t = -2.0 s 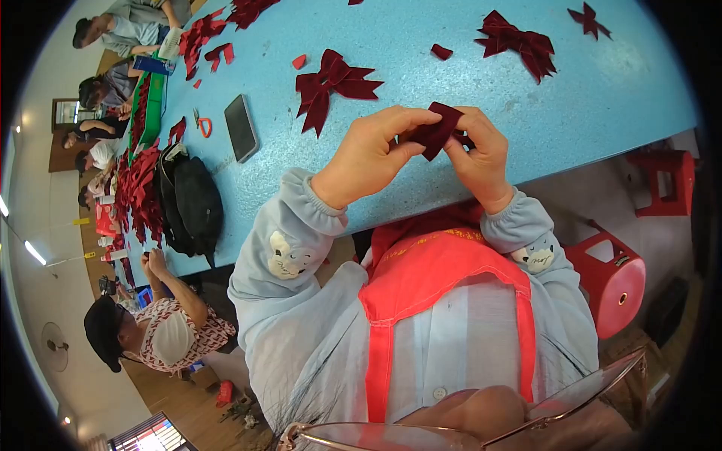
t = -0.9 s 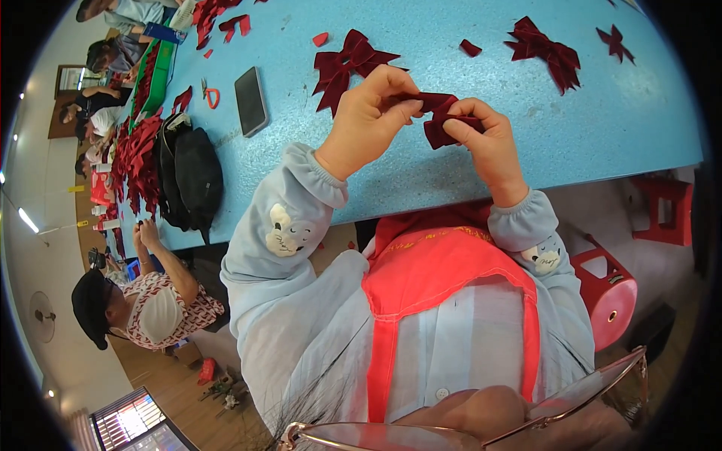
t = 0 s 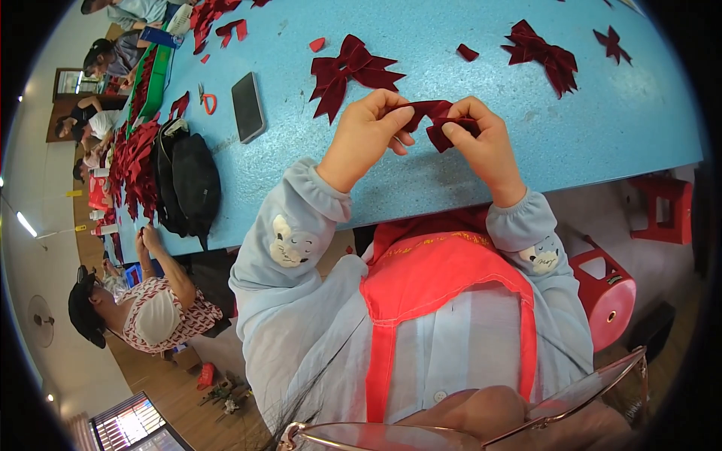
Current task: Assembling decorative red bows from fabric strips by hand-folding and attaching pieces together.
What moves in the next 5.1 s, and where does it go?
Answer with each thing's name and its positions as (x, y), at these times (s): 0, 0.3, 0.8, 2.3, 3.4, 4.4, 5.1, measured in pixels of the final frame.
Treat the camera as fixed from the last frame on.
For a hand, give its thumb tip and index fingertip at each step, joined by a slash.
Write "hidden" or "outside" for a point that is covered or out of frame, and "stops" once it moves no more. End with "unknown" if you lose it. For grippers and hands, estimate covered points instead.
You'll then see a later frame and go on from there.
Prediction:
dark red velvet ribbon bow: (438, 118) (424, 132) (400, 143) (423, 139) (417, 131) (426, 124) (413, 118)
left hand: (412, 112)/(413, 104) (403, 128)/(414, 119) (382, 133)/(385, 132) (398, 141)/(411, 135) (404, 139)/(412, 131) (423, 130)/(417, 121) (409, 126)/(407, 123)
right hand: (451, 125)/(453, 123) (438, 143)/(442, 136) (416, 157)/(418, 152) (428, 124)/(418, 124) (425, 124)/(421, 121) (441, 127)/(434, 119) (428, 131)/(424, 124)

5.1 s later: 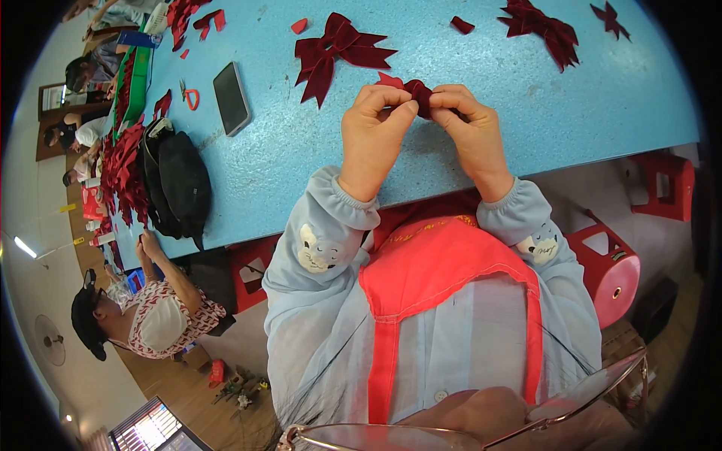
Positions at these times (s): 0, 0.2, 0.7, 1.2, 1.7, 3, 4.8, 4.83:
dark red velvet ribbon bow: (419, 97) (416, 100) (414, 112) (433, 108) (431, 94) (405, 132) (390, 124) (392, 125)
left hand: (414, 106)/(411, 103) (415, 113)/(412, 107) (407, 121)/(410, 113) (422, 113)/(424, 101) (421, 112)/(418, 98) (377, 141)/(374, 131) (379, 130)/(379, 119) (382, 131)/(381, 121)
right hand: (437, 111)/(432, 103) (432, 110)/(429, 101) (428, 120)/(424, 110) (446, 110)/(447, 104) (445, 98)/(445, 94) (418, 109)/(406, 123) (403, 125)/(398, 115) (404, 124)/(400, 115)

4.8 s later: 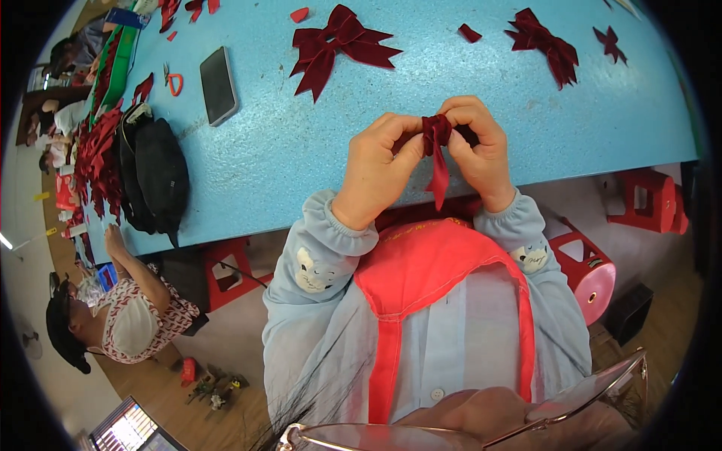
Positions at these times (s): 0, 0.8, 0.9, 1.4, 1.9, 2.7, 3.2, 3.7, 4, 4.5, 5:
dark red velvet ribbon bow: (437, 134) (438, 124) (443, 124) (446, 119) (443, 116) (430, 124) (430, 143) (440, 146) (436, 125) (408, 137) (433, 129)
left hand: (424, 139)/(424, 129) (427, 123)/(432, 113) (431, 122)/(437, 113) (434, 120)/(439, 109) (428, 119)/(431, 107) (419, 127)/(418, 116) (412, 141)/(421, 127) (422, 144)/(438, 135) (416, 136)/(418, 122) (392, 141)/(397, 125) (420, 130)/(427, 116)
right hand: (449, 135)/(448, 126) (459, 127)/(457, 120) (462, 125)/(460, 119) (467, 120)/(465, 115) (462, 116)/(461, 111) (450, 122)/(442, 112) (448, 135)/(441, 129) (453, 134)/(447, 129) (453, 122)/(447, 114) (429, 138)/(426, 123) (457, 123)/(450, 115)

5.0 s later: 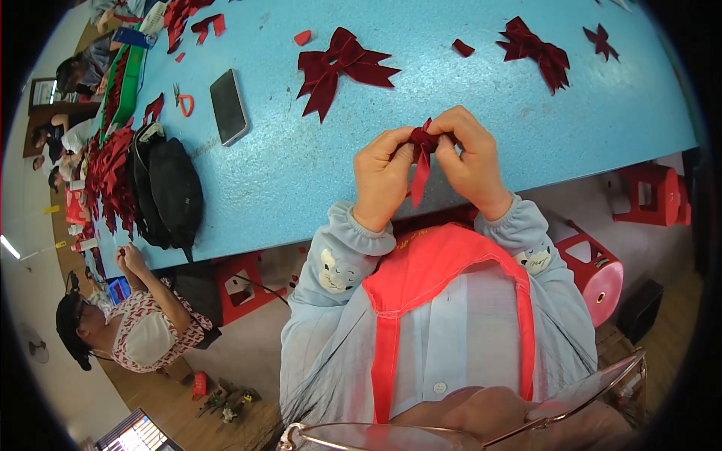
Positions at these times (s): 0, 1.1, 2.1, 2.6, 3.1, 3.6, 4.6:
dark red velvet ribbon bow: (423, 143) (412, 157) (413, 133) (410, 138) (411, 127) (416, 128) (416, 136)
left hand: (413, 145)/(418, 132) (393, 167)/(393, 153) (397, 150)/(394, 138) (386, 135)/(394, 132) (388, 132)/(391, 119) (389, 144)/(392, 130) (395, 142)/(395, 134)
right hand: (443, 137)/(436, 131) (435, 145)/(415, 138) (423, 126)/(410, 119) (422, 125)/(406, 123) (423, 117)/(406, 112) (428, 128)/(407, 112) (423, 123)/(408, 124)

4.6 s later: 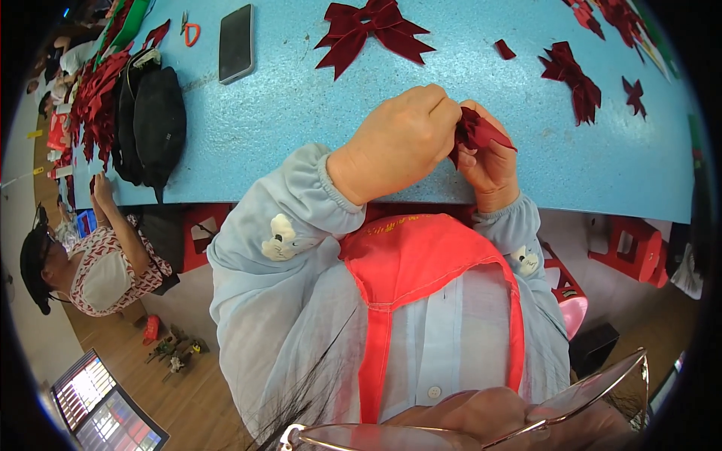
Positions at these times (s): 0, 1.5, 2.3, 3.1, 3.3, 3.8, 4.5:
dark red velvet ribbon bow: (472, 130) (460, 124) (439, 126) (425, 110) (461, 175) (399, 262) (338, 101)
left hand: (447, 129)/(452, 121) (438, 128)/(442, 113) (419, 114)/(419, 109) (408, 98)/(410, 99) (460, 159)/(461, 162) (398, 233)/(396, 228) (309, 89)/(315, 92)
right hand: (481, 117)/(462, 113) (476, 115)/(454, 109) (452, 116)/(441, 109) (455, 110)/(446, 103) (489, 173)/(485, 169) (411, 279)/(407, 278) (362, 104)/(355, 101)

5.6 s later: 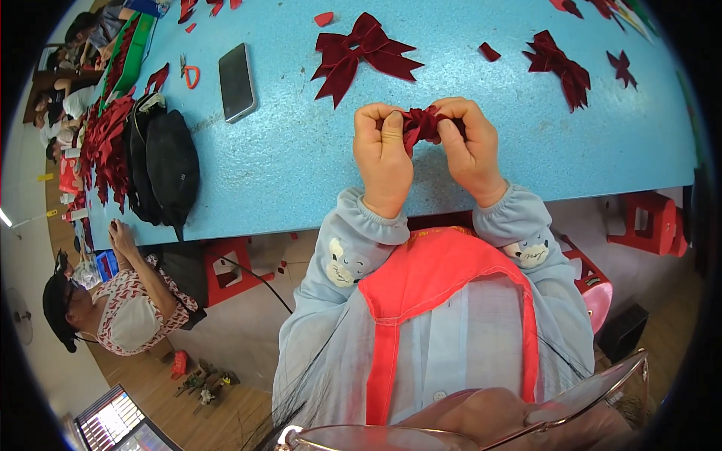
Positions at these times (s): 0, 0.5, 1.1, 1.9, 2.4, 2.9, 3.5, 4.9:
dark red velvet ribbon bow: (422, 124) (424, 124) (401, 134) (407, 143) (373, 151) (382, 136) (393, 120) (316, 222)
left hand: (397, 115)/(397, 116) (401, 117)/(399, 114) (389, 141)/(385, 139) (402, 151)/(408, 153) (368, 144)/(370, 133) (365, 127)/(368, 125) (398, 117)/(380, 110) (292, 235)/(290, 217)
right hand: (442, 124)/(439, 119) (443, 117)/(442, 116) (421, 129)/(421, 125) (425, 131)/(425, 129) (394, 143)/(389, 142) (397, 134)/(397, 130) (411, 110)/(411, 114) (339, 216)/(331, 205)

